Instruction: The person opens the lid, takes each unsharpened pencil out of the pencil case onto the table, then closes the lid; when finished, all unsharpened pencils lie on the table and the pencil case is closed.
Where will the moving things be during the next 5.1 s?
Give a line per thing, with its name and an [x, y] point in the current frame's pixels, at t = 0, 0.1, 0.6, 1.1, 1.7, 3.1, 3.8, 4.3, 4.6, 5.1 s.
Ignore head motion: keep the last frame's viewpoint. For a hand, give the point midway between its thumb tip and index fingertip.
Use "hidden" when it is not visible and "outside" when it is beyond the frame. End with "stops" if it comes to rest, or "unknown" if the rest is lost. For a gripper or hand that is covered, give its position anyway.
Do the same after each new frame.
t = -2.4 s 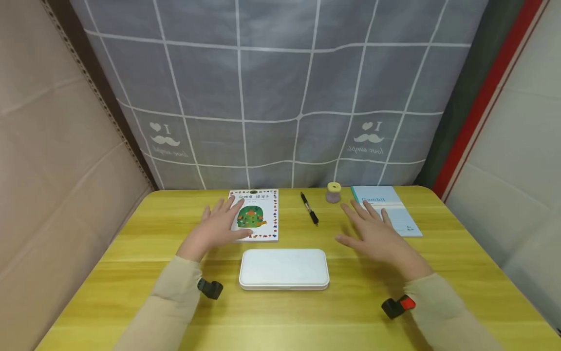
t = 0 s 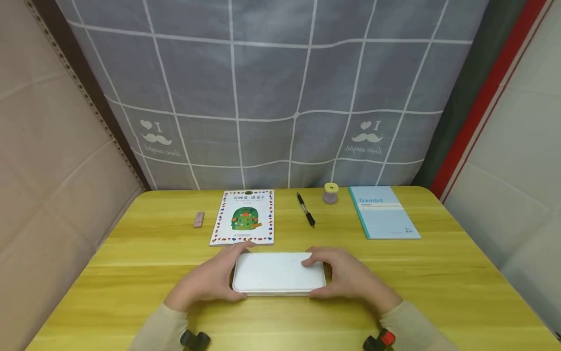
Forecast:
white pencil case: [280, 273] [278, 273] [278, 274] [279, 273] [278, 273] [277, 270] [279, 264] stops
left hand: [249, 272] [249, 273] [247, 275] [247, 277] [246, 279] [243, 267] [237, 259] stops
right hand: [305, 283] [305, 283] [304, 285] [305, 285] [304, 283] [308, 249] [319, 241] [319, 245] [319, 246] [322, 242]

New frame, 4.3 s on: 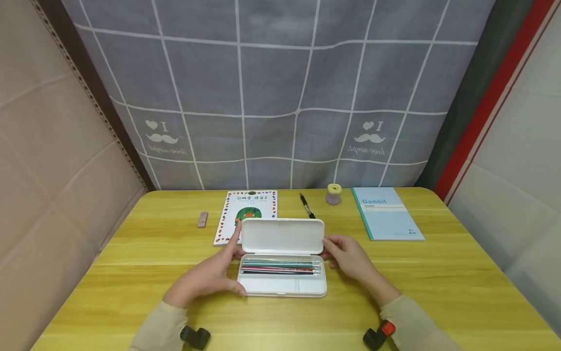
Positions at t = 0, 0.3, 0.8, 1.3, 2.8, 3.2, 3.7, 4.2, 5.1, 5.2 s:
teal unsharpened pencil: [280, 264] [280, 264] [280, 264] [280, 264] [278, 264] [280, 268] [288, 260] [327, 250] [368, 253] [368, 253]
right hand: [322, 245] [322, 245] [325, 241] [309, 263] [308, 268] [310, 266] [321, 258] [356, 248] [395, 253] [395, 253]

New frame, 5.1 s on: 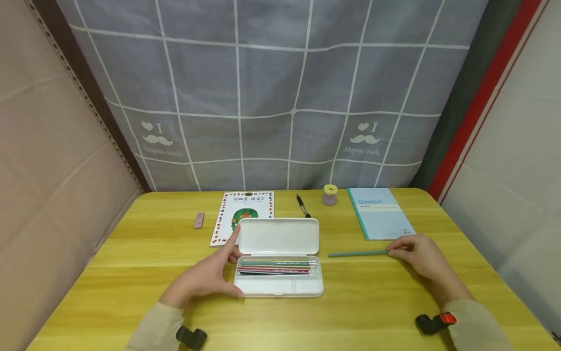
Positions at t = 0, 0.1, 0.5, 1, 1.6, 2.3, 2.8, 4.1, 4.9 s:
right hand: [390, 253] [390, 254] [391, 256] [391, 257] [380, 240] [322, 252] [302, 268] [300, 268] [314, 260]

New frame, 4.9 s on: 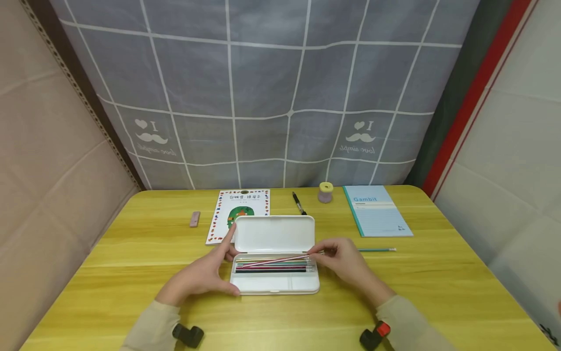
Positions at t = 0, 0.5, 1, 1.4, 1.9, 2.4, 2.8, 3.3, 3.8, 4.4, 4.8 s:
red striped unsharpened pencil: [280, 260] [316, 253] [348, 255] [358, 259] stops
right hand: [310, 257] [342, 250] [374, 252] [384, 255] [387, 257] [387, 261] [385, 257] [363, 244] [312, 257] [297, 266] [296, 267]

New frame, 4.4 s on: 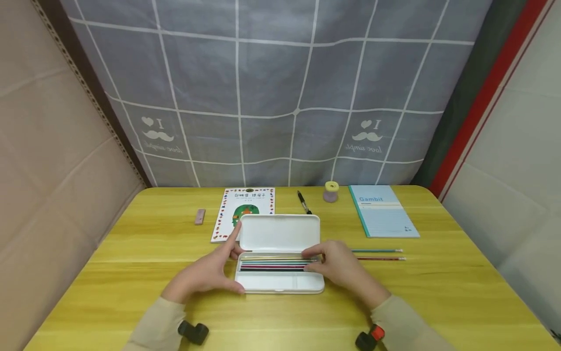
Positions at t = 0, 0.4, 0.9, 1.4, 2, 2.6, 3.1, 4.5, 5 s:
teal unsharpened pencil: [278, 263] [278, 263] [278, 265] [284, 260] [303, 258] [344, 260] [367, 260] [376, 267] [376, 267]
right hand: [302, 265] [301, 266] [300, 268] [306, 263] [327, 261] [367, 257] [391, 260] [393, 269] [392, 266]

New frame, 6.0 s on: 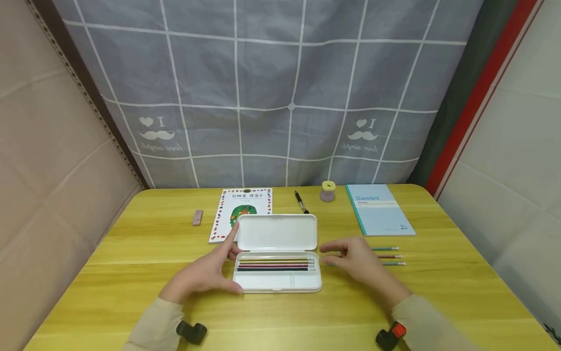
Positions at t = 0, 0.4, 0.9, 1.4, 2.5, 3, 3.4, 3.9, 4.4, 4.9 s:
dark red unsharpened pencil: [276, 265] [276, 265] [275, 266] [275, 263] [307, 247] [327, 243] [344, 242] [356, 241] [361, 243] [361, 244]
right hand: [321, 257] [303, 264] [299, 266] [297, 266] [334, 246] [355, 242] [370, 241] [383, 240] stops

